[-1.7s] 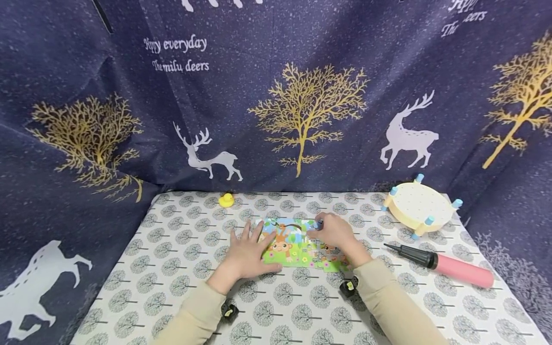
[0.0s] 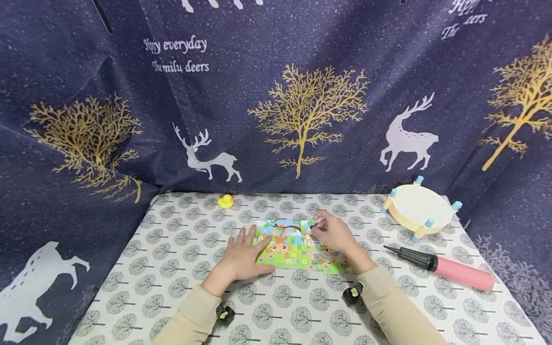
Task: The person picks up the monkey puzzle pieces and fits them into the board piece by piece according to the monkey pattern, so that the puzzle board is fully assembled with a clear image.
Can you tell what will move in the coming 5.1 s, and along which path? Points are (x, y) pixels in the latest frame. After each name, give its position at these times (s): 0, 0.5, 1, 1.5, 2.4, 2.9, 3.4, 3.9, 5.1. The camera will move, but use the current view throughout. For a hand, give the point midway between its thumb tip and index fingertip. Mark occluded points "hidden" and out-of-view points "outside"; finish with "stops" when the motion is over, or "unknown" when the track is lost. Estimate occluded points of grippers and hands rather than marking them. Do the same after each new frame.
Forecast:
puzzle piece with sky and green leaves: (308, 226) (301, 226) (281, 227) (271, 226) stops
right hand: (311, 227) (305, 223) (284, 227) (274, 228) (266, 226) (279, 225) (323, 218) (326, 227) (323, 226)

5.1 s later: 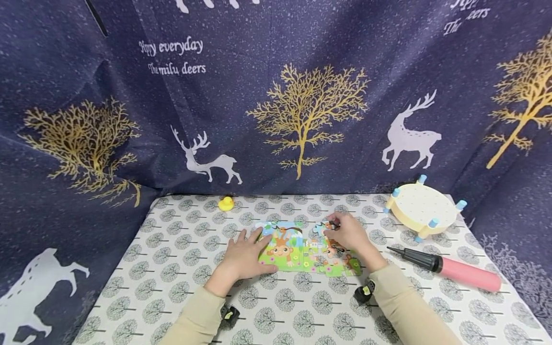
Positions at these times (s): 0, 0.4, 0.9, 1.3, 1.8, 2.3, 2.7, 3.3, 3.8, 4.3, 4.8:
puzzle piece with branch and monkey tail: (326, 229) (326, 229) (326, 228) (327, 229) (326, 227) (325, 225) (310, 224) (284, 228) (279, 227) stops
right hand: (325, 228) (327, 227) (330, 227) (331, 226) (332, 225) (330, 222) (316, 222) (288, 228) (283, 228) stops

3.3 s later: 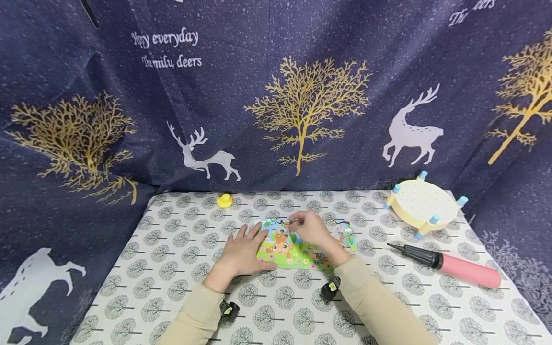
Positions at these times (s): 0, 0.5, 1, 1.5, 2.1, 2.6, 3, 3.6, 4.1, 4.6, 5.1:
right hand: (287, 225) (282, 225) (282, 226) (282, 226) (280, 226) (281, 227) (292, 223) (340, 221) (343, 227) (344, 226) (350, 222)

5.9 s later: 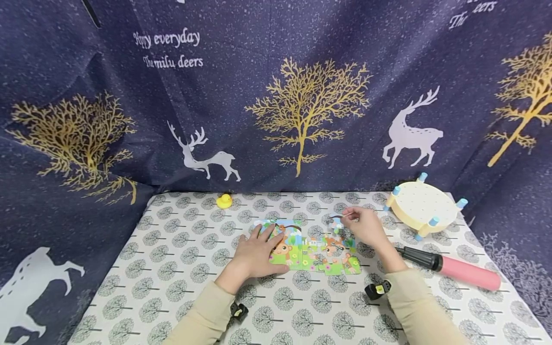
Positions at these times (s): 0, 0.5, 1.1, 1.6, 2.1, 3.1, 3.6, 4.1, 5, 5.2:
puzzle piece with sky and branch tip: (336, 221) (314, 225) (294, 228) stops
right hand: (341, 218) (320, 221) (299, 225) (294, 226) (293, 226) (313, 240) (312, 247) stops

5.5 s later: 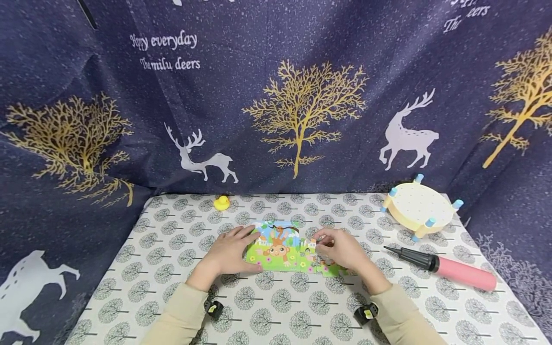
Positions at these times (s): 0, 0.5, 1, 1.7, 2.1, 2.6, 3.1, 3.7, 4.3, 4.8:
puzzle piece with little white houses: (310, 244) (308, 242) (300, 236) (268, 242) (262, 242) stops
right hand: (313, 245) (313, 241) (306, 234) (273, 242) (268, 242) (267, 242) (275, 239) (311, 232) (327, 243) (326, 248)

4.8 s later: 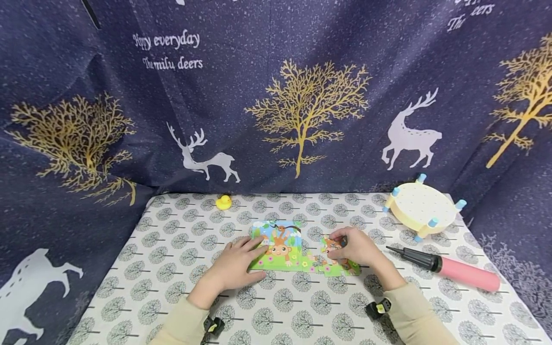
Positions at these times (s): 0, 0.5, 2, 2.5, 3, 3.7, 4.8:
puzzle piece with monkey face: (331, 246) (330, 245) (304, 244) (284, 246) stops
right hand: (328, 248) (328, 249) (306, 238) (286, 239) (278, 239) (278, 239) (341, 235)

